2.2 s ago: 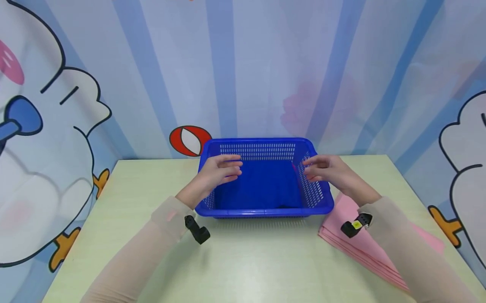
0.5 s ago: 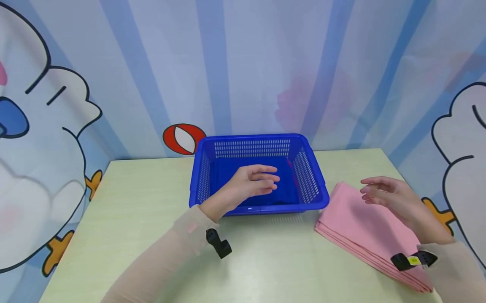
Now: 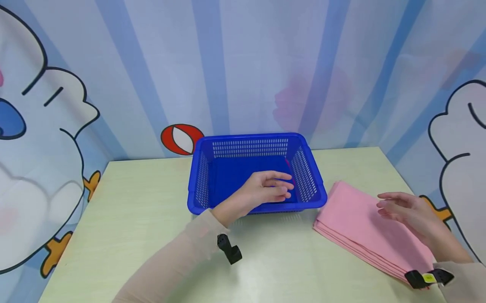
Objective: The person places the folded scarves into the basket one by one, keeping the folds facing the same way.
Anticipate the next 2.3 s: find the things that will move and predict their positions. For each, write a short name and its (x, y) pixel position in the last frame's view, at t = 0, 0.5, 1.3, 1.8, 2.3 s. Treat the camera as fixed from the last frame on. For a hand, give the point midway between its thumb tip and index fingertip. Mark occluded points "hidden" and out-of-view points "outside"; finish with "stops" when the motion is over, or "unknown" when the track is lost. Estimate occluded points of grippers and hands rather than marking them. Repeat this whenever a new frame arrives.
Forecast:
left hand: (285, 181) (310, 200) (330, 221) (334, 214) (332, 202)
right hand: (367, 195) (383, 209) (419, 230) unknown

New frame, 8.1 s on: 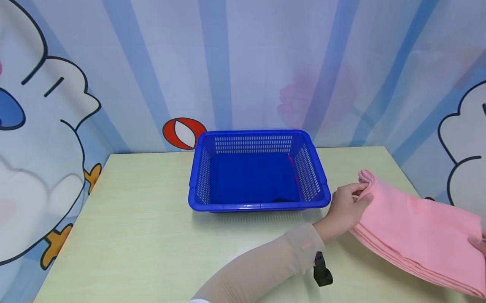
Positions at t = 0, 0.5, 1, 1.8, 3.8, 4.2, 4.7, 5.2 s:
folded pink scarf: (419, 235) (409, 218) (398, 209) (383, 199) (332, 173) (318, 169) (306, 165) (298, 164)
left hand: (361, 185) (350, 174) (339, 167) (325, 161) (279, 146) (267, 145) (256, 143) (250, 143)

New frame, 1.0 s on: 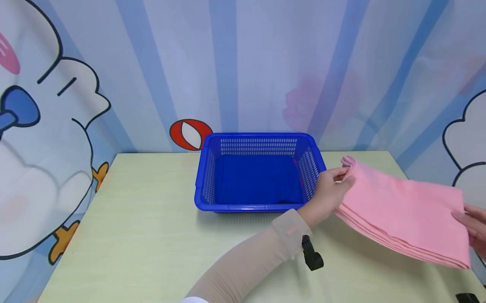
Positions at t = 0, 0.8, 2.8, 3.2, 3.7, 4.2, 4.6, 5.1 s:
folded pink scarf: (402, 212) (388, 202) (337, 175) (323, 171) (311, 168) (303, 166) (294, 166) (285, 165)
left hand: (344, 170) (330, 164) (285, 148) (273, 146) (262, 145) (255, 145) (249, 146) (241, 147)

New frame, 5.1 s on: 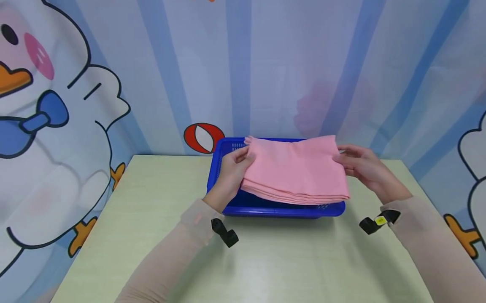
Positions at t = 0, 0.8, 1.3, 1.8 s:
folded pink scarf: (295, 169) (283, 172) (279, 176) hidden
left hand: (252, 150) (244, 154) (241, 157) unknown
right hand: (325, 152) (313, 154) (309, 158) unknown

